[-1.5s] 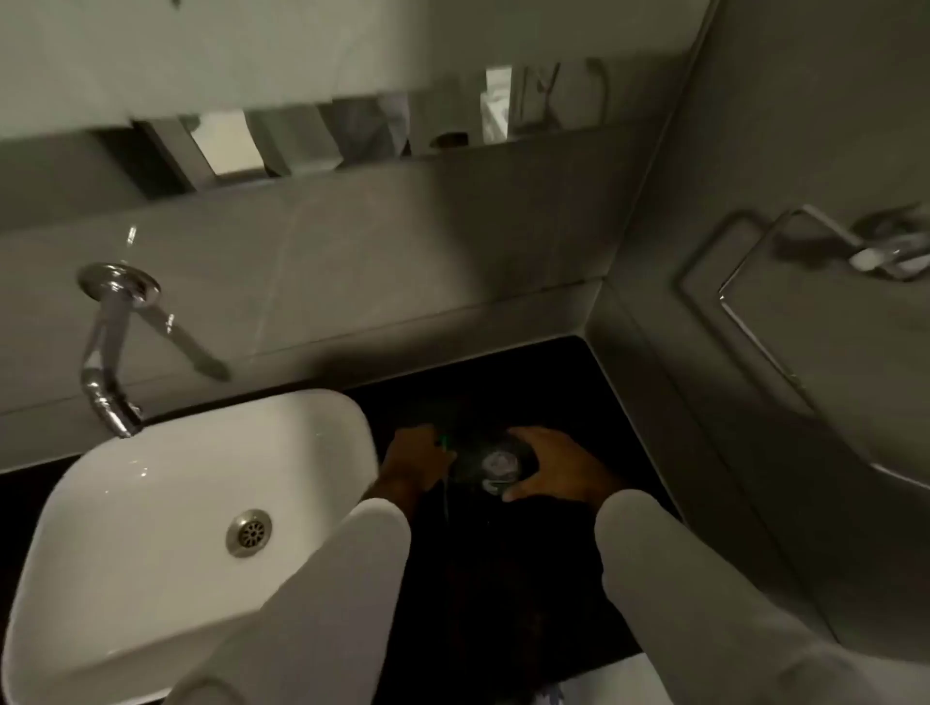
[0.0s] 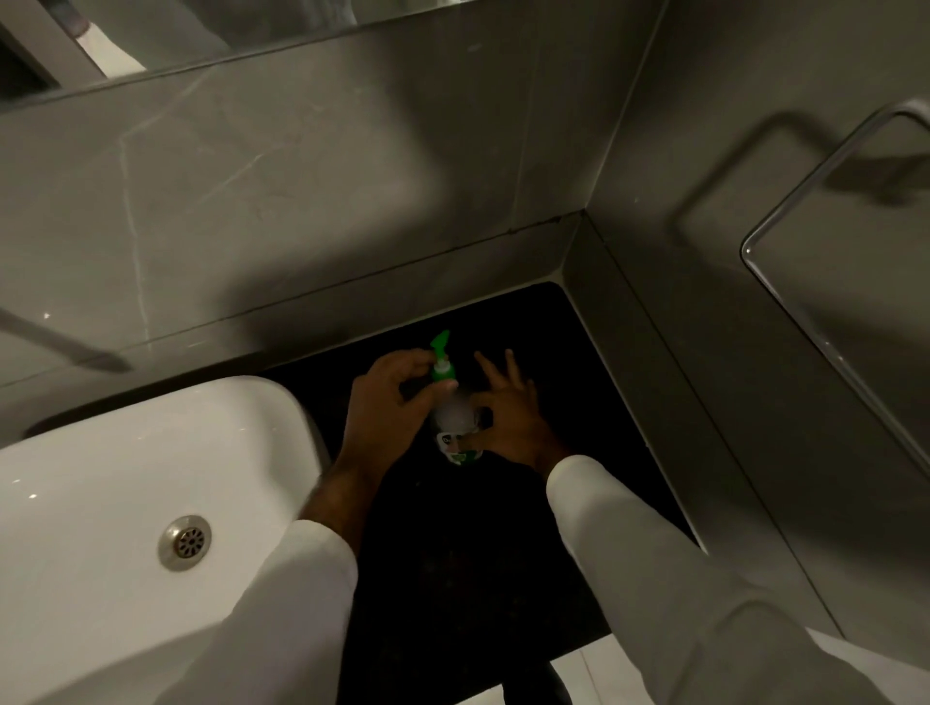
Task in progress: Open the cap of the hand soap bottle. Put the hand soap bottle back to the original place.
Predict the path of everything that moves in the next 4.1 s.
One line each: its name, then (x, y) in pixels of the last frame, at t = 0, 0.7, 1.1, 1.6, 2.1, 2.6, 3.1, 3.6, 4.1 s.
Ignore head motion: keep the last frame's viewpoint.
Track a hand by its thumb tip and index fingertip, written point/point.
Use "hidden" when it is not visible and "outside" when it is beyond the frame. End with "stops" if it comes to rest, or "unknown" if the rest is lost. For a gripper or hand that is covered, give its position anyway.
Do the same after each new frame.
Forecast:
green soap pump cap: (442, 360) (424, 335) (449, 387) (455, 387) (451, 385) (460, 382) (455, 383) (461, 389) (466, 430)
clear hand soap bottle: (458, 432) (460, 431) (460, 432) (463, 431) (460, 431) (463, 430) (460, 432) (463, 434) (468, 450)
left hand: (452, 388)/(445, 361) (430, 360)/(414, 340) (444, 407)/(443, 391) (455, 411)/(439, 367) (462, 405)/(432, 365) (459, 405)/(435, 356) (453, 400)/(455, 384) (459, 412)/(459, 387) (455, 449)/(456, 417)
right hand: (453, 444)/(458, 416) (453, 444)/(461, 420) (452, 441)/(458, 411) (452, 438)/(458, 407) (455, 436)/(457, 402) (454, 435)/(460, 394) (456, 435)/(459, 402) (458, 441)/(461, 404) (458, 459)/(465, 432)

